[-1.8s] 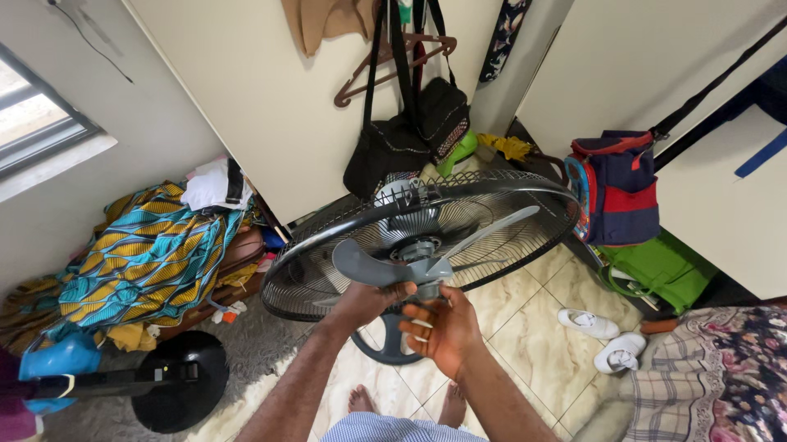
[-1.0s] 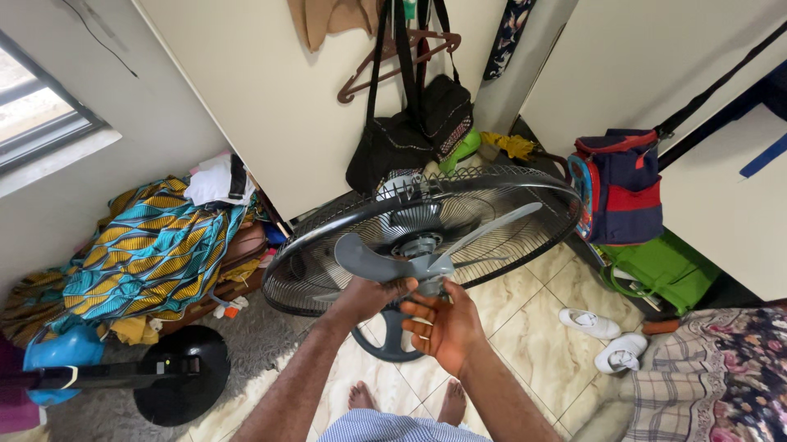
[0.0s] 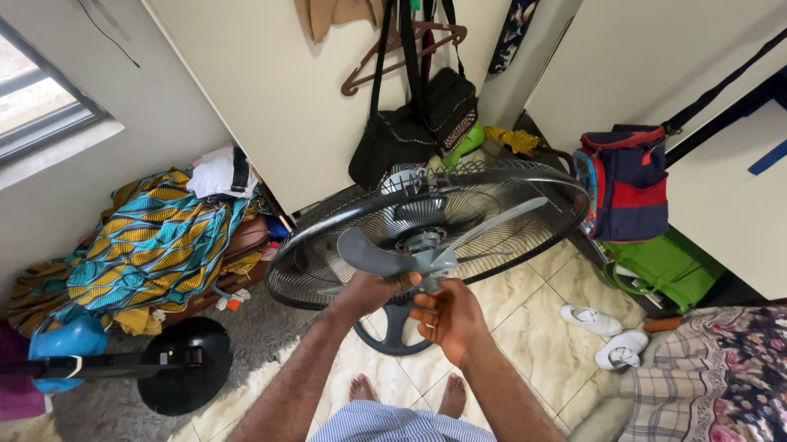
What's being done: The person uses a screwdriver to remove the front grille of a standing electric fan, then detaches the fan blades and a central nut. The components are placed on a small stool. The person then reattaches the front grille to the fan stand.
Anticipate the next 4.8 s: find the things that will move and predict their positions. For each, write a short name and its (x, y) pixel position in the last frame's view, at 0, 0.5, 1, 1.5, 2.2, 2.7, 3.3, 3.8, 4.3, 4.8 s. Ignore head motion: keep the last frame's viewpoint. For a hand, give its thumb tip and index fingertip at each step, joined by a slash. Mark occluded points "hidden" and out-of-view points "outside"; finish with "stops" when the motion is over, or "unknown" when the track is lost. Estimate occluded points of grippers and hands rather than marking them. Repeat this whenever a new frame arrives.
grey five-blade fan propeller: (429, 260) (426, 259) (426, 259) (423, 260) (430, 259) (436, 262) (443, 266) (439, 270) (426, 287) (432, 303)
small grey blade cap nut: (430, 285) (429, 284) (431, 298) (446, 302) (453, 298) (454, 297) (448, 306) (449, 308) (442, 323) (459, 331)
left hand: (419, 280)/(416, 267) (417, 280)/(413, 265) (418, 278)/(415, 265) (420, 286)/(416, 264) (431, 281)/(419, 262) (433, 284)/(420, 262) (438, 281)/(425, 261) (442, 283)/(425, 260) (437, 309)/(429, 278) (379, 314)/(377, 290)
right hand: (444, 280)/(433, 291) (448, 274)/(429, 283) (438, 287)/(424, 288) (443, 285)/(447, 281) (439, 280)/(450, 266) (440, 281)/(448, 270) (444, 287)/(438, 280) (440, 276)/(437, 282) (453, 284)/(435, 298) (456, 294)/(446, 306)

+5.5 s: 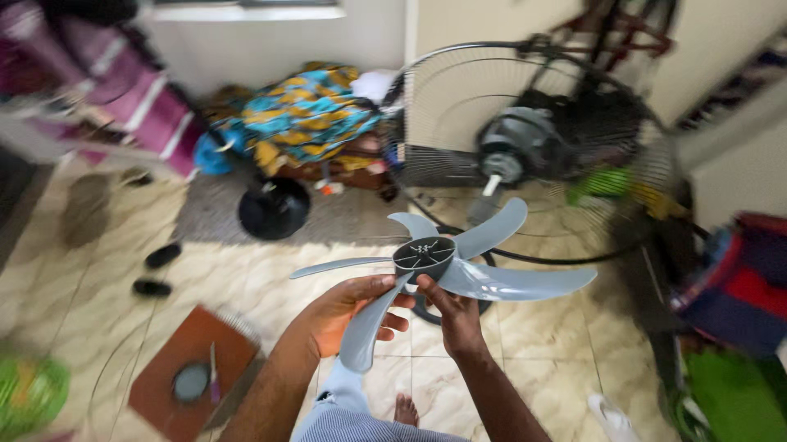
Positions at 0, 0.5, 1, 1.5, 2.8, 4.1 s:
grey five-blade fan propeller: (424, 258) (282, 285) (152, 385) (148, 431) outside hidden
small grey blade cap nut: (407, 281) (369, 309) (291, 304) (209, 383) hidden hidden
left hand: (379, 272)/(406, 282) (277, 330)/(282, 307) (174, 425)/(154, 406) outside (143, 406)/(126, 404) (410, 293)/(409, 273)
right hand: (423, 281)/(427, 270) (370, 315)/(368, 303) (300, 294)/(294, 293) (199, 383)/(205, 376) (185, 397)/(187, 382) (480, 304)/(474, 289)

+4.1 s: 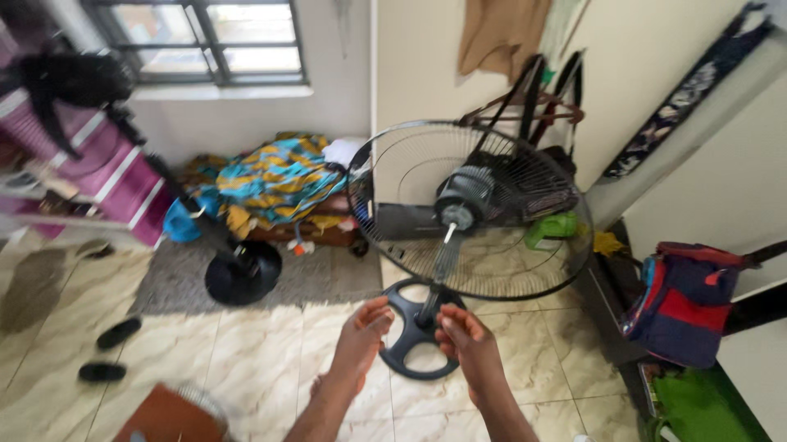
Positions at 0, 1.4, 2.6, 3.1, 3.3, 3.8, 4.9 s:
grey plastic ring nut: (457, 217) (446, 205) (449, 204) stops
left hand: (390, 317)/(388, 302) (441, 195)/(439, 219) stops
right hand: (447, 320)/(443, 310) (457, 221)/(456, 227) (444, 209)/(455, 217) (442, 203)/(458, 212) stops

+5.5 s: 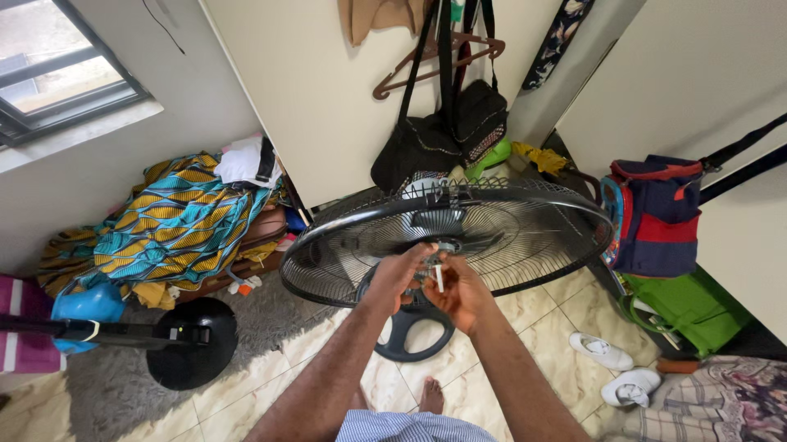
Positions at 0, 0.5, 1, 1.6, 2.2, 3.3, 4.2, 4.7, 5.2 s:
right hand: (446, 252)/(443, 264) (453, 266)/(444, 262) (495, 248)/(485, 246) (491, 253)/(480, 254) (494, 254)/(483, 255) (490, 252)/(480, 252) (443, 263)/(449, 266) (436, 277)/(444, 277) (432, 291)/(442, 286)

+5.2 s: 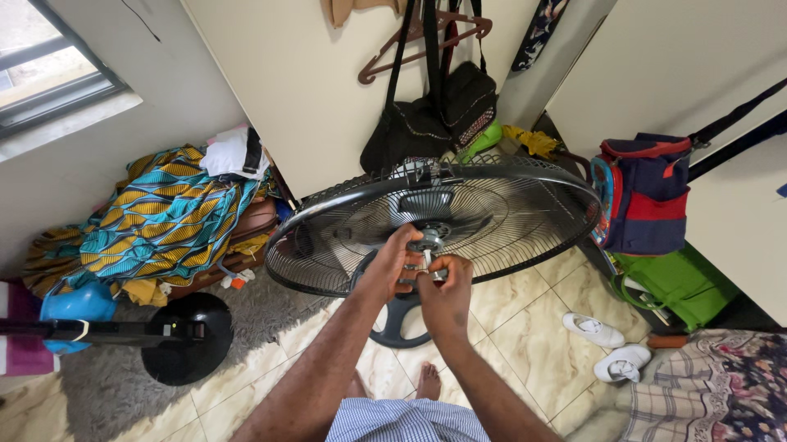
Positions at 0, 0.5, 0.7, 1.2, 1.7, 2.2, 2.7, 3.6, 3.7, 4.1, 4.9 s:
grey plastic ring nut: (427, 241) (428, 241) (428, 241) (427, 253) (428, 257) (428, 264) (435, 289) (394, 343) (376, 363) outside outside
left hand: (416, 234)/(419, 248) (411, 240)/(419, 250) (415, 244)/(424, 258) (419, 249)/(425, 259) (416, 254)/(423, 258) (417, 264)/(421, 259) (417, 286)/(417, 275) (386, 340)/(396, 334) (375, 366)/(379, 354) outside outside
right hand: (423, 277)/(434, 272) (458, 263)/(456, 265) (436, 250)/(437, 252) (437, 246)/(432, 249) (439, 249)/(439, 255) (438, 262)/(438, 264) (437, 294)/(442, 278) (406, 368)/(385, 310) (384, 389)/(364, 328) outside outside

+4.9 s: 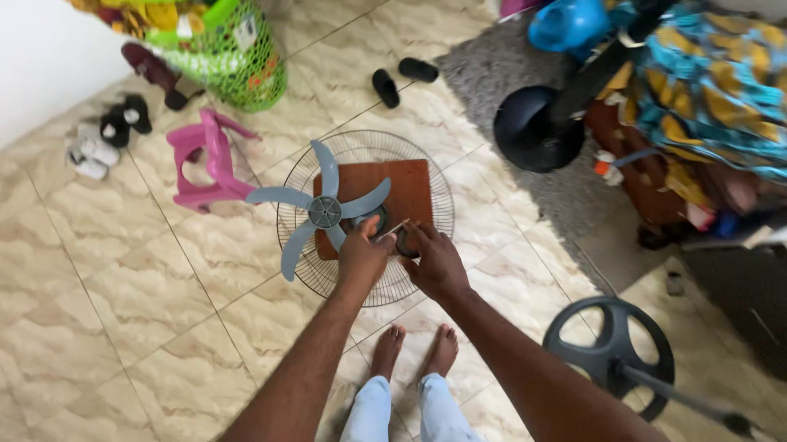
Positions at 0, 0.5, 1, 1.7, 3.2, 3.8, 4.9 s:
grey plastic ring nut: (408, 241) (393, 232) (391, 237) hidden hidden hidden hidden
left hand: (394, 234)/(374, 217) (359, 241)/(347, 228) (380, 216)/(366, 198) (543, 292)/(532, 266) outside outside outside
right hand: (403, 263)/(407, 223) (397, 244)/(394, 220) (400, 253)/(412, 220) outside/(635, 441) outside outside unknown

